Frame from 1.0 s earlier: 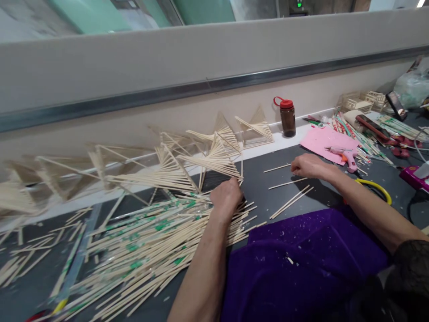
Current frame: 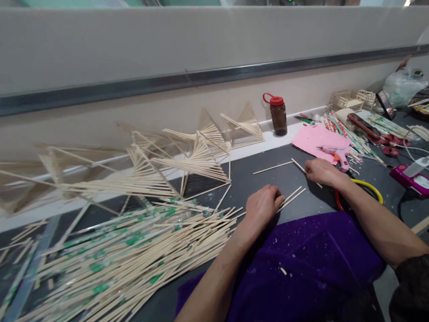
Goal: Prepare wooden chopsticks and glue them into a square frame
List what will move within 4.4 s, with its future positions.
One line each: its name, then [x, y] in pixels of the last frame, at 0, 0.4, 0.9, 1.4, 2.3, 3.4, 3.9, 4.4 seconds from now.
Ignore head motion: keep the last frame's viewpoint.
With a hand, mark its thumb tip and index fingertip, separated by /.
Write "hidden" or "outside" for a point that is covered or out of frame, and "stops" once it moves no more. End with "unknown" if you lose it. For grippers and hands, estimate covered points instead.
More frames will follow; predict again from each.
wooden chopstick: [287, 199] [287, 198] [283, 199] [263, 198] [260, 196] [260, 196] [259, 192] [259, 192]
wooden chopstick: [290, 201] [290, 201] [290, 201] [290, 201] [290, 201] [281, 215] [281, 199] [262, 238]
left hand: [281, 197]/[279, 199] [283, 200]/[282, 203] [280, 199]/[279, 203] [259, 191]/[261, 188] [258, 188]/[258, 185] [254, 184]/[254, 185] [260, 182]/[259, 182] [273, 198]/[273, 194]
right hand: [311, 175]/[307, 173] [311, 177]/[306, 175] [309, 177]/[306, 175] [309, 177]/[305, 174] [309, 177]/[306, 174] [296, 193]/[291, 194] [300, 186]/[297, 189] [282, 200]/[279, 203]

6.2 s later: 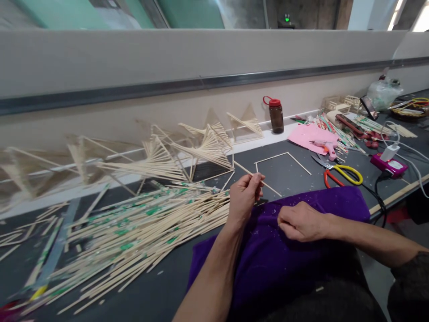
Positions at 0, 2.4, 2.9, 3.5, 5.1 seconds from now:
wooden chopstick: [257, 179] [253, 176] [254, 178] [267, 176] [286, 200]
left hand: [261, 174]/[264, 180] [251, 170]/[256, 176] [261, 174]/[262, 177] [249, 172]/[251, 172] [282, 203]/[285, 204]
right hand: [280, 226]/[279, 228] [287, 202]/[271, 198] [277, 184]/[274, 186] [288, 177]/[284, 180] [328, 148]/[331, 148]

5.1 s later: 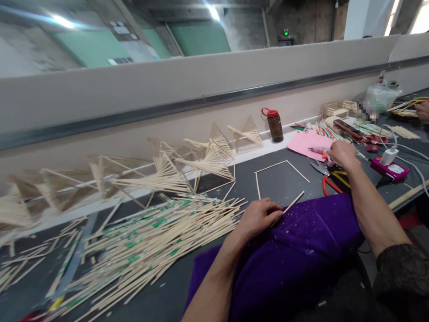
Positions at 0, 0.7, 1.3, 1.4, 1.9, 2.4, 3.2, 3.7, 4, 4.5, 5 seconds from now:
pink hot glue gun: [324, 151] [326, 143] [325, 140] [324, 140] [323, 140] [326, 129] [303, 135] [298, 137] stops
pink paper sheet: [310, 145] [309, 140] [308, 145] [308, 144] [306, 142] [310, 142] [320, 140] stops
left hand: [280, 213]/[284, 214] [285, 215]/[287, 216] [285, 207]/[288, 208] [289, 193]/[291, 194] [313, 159]/[313, 157] [313, 157]/[313, 156] [296, 137]/[291, 141] [289, 141]/[284, 143] [288, 144]/[282, 146] stops
right hand: [327, 154]/[330, 154] [332, 150]/[338, 150] [329, 147]/[334, 143] [329, 148]/[332, 144] [327, 148]/[329, 144] [328, 139]/[326, 137] [308, 149]/[307, 142] [301, 156]/[299, 150] [301, 157]/[298, 150] [301, 157]/[298, 152] [299, 160]/[296, 153]

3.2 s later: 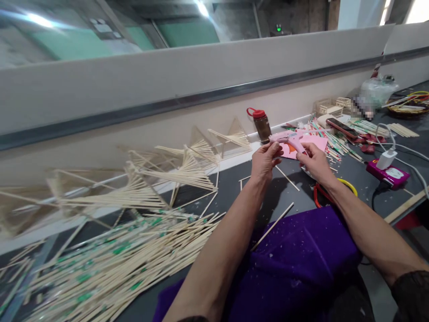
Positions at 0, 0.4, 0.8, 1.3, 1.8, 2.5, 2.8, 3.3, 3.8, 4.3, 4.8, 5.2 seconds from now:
pink hot glue gun: [290, 140] [283, 143] [282, 144] [281, 145] [279, 146] [285, 146] [291, 145] [287, 158] [280, 166] [279, 168] [280, 166] [276, 174]
left hand: [282, 142]/[278, 145] [273, 147]/[269, 149] [271, 151]/[266, 152] [271, 153]/[266, 154] [270, 151]/[264, 152] [275, 161]/[271, 162] [329, 252]/[332, 254] [341, 303]/[355, 311] [252, 169]/[254, 162] [252, 164]/[253, 167] [256, 165]/[253, 170] [255, 170]/[251, 173]
right hand: [298, 155]/[296, 146] [289, 164]/[287, 156] [288, 165]/[286, 156] [289, 165]/[286, 158] [286, 168]/[283, 161] [286, 165]/[293, 158] [293, 160]/[298, 152] [288, 166]/[291, 159] [282, 174]/[284, 166] [282, 174]/[284, 167] [282, 173]/[285, 166] [279, 183]/[281, 173]

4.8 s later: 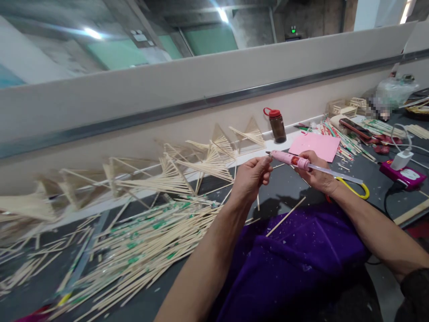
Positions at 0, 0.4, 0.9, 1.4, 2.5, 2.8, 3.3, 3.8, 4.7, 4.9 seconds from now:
pink hot glue gun: [294, 161] [290, 167] [299, 152] [298, 153] [302, 152] [304, 150] stops
left hand: [274, 158]/[270, 163] [272, 162]/[268, 165] [328, 246]/[338, 252] [270, 186]/[274, 184] [277, 163]/[280, 164] [280, 158]/[282, 156] [281, 155]/[283, 154] [281, 154]/[283, 154] [283, 154]/[285, 156] [283, 155]/[285, 156]
right hand: [296, 167]/[298, 161] [293, 176]/[294, 168] [301, 164]/[300, 160] [298, 167]/[297, 159] [300, 163]/[300, 163] [303, 160]/[303, 160] [304, 158]/[304, 157] [304, 157]/[307, 160] stops

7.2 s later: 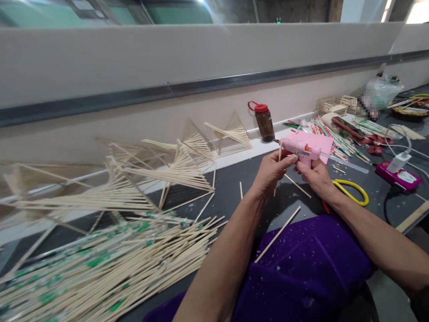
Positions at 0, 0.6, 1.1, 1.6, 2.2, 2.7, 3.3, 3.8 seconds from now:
wooden chopstick: [278, 169] [277, 173] [293, 173] [280, 170] [265, 159] [264, 161] stops
pink hot glue gun: [302, 149] [303, 152] [308, 147] [318, 141] [310, 146] stops
left hand: [299, 156]/[295, 158] [298, 159]/[294, 164] [312, 171]/[302, 164] [295, 158]/[291, 161] [274, 152]/[274, 154] [275, 152]/[276, 154] stops
right hand: [296, 163]/[296, 161] [307, 156]/[299, 158] [309, 153]/[304, 155] [313, 148]/[309, 148] [304, 155]/[301, 156] [302, 155]/[302, 161] [301, 153]/[305, 166] [302, 154]/[306, 165]

